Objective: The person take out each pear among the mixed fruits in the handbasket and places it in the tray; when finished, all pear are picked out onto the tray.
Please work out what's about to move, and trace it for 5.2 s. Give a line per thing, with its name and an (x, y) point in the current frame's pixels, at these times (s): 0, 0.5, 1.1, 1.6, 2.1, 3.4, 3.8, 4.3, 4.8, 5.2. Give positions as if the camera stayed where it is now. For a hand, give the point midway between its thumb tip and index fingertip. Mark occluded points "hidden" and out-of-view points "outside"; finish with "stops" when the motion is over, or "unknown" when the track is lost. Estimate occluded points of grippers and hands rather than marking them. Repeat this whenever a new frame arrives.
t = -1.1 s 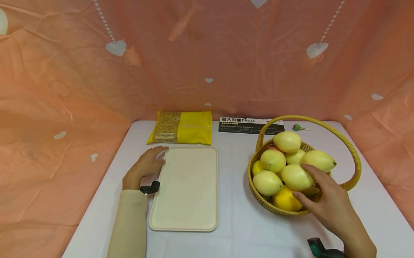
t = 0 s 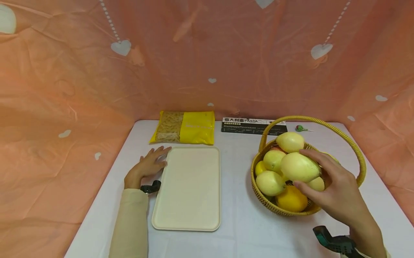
pale yellow pear: (299, 167) (268, 153) (222, 136) (191, 134) (180, 144) (176, 155) stops
right hand: (294, 168) (263, 154) (218, 136) (187, 134) (176, 142) (171, 152) (178, 158) (214, 177) (277, 171) (284, 166)

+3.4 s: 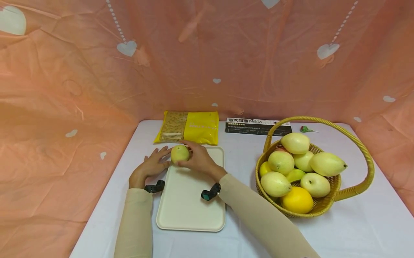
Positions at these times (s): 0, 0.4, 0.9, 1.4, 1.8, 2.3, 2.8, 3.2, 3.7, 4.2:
pale yellow pear: (281, 162) (281, 162) (281, 162) (281, 162) (281, 162) (281, 162) (281, 162) (280, 161) (288, 158) (292, 156)
right hand: (175, 152) (183, 158) (219, 177) (283, 172) (289, 167) (279, 164) (276, 161) (279, 163) (287, 159) (290, 156)

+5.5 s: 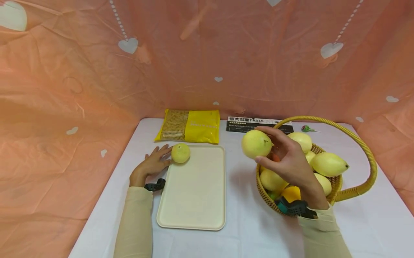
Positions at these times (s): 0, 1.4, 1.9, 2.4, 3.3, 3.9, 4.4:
pale yellow pear: (257, 144) (207, 143) (203, 149) (200, 152) stops
right hand: (254, 145) (203, 142) (199, 147) (195, 150) (211, 164) (286, 173) (287, 179)

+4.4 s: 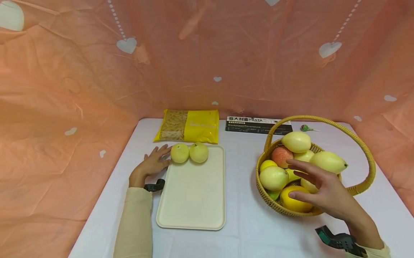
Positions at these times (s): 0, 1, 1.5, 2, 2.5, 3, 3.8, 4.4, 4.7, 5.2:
pale yellow pear: (274, 178) (274, 178) (276, 176) (281, 170) (260, 161) (225, 154) (190, 158) (180, 169) (176, 172) (173, 172)
right hand: (286, 178) (269, 178) (272, 176) (276, 169) (257, 160) (221, 154) (186, 158) (175, 168) (171, 172) (168, 171)

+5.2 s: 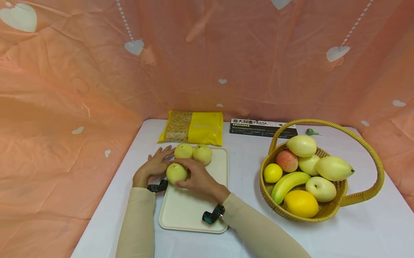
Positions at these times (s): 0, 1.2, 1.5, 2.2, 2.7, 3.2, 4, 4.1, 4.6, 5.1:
pale yellow pear: (334, 168) (334, 168) (334, 168) (334, 168) (334, 168) (331, 166) (321, 165) (319, 165) (311, 164) (276, 161)
right hand: (172, 172) (288, 182) (300, 184) (310, 188) (312, 181) (322, 171) (316, 163) (315, 163) (305, 163) (271, 160)

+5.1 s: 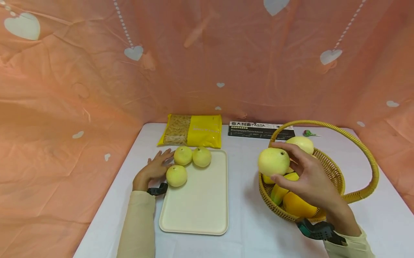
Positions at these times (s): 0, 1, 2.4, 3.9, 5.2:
pale yellow pear: (274, 162) (214, 162) (197, 176) stops
right hand: (268, 161) (210, 161) (194, 175) (267, 166) (290, 145)

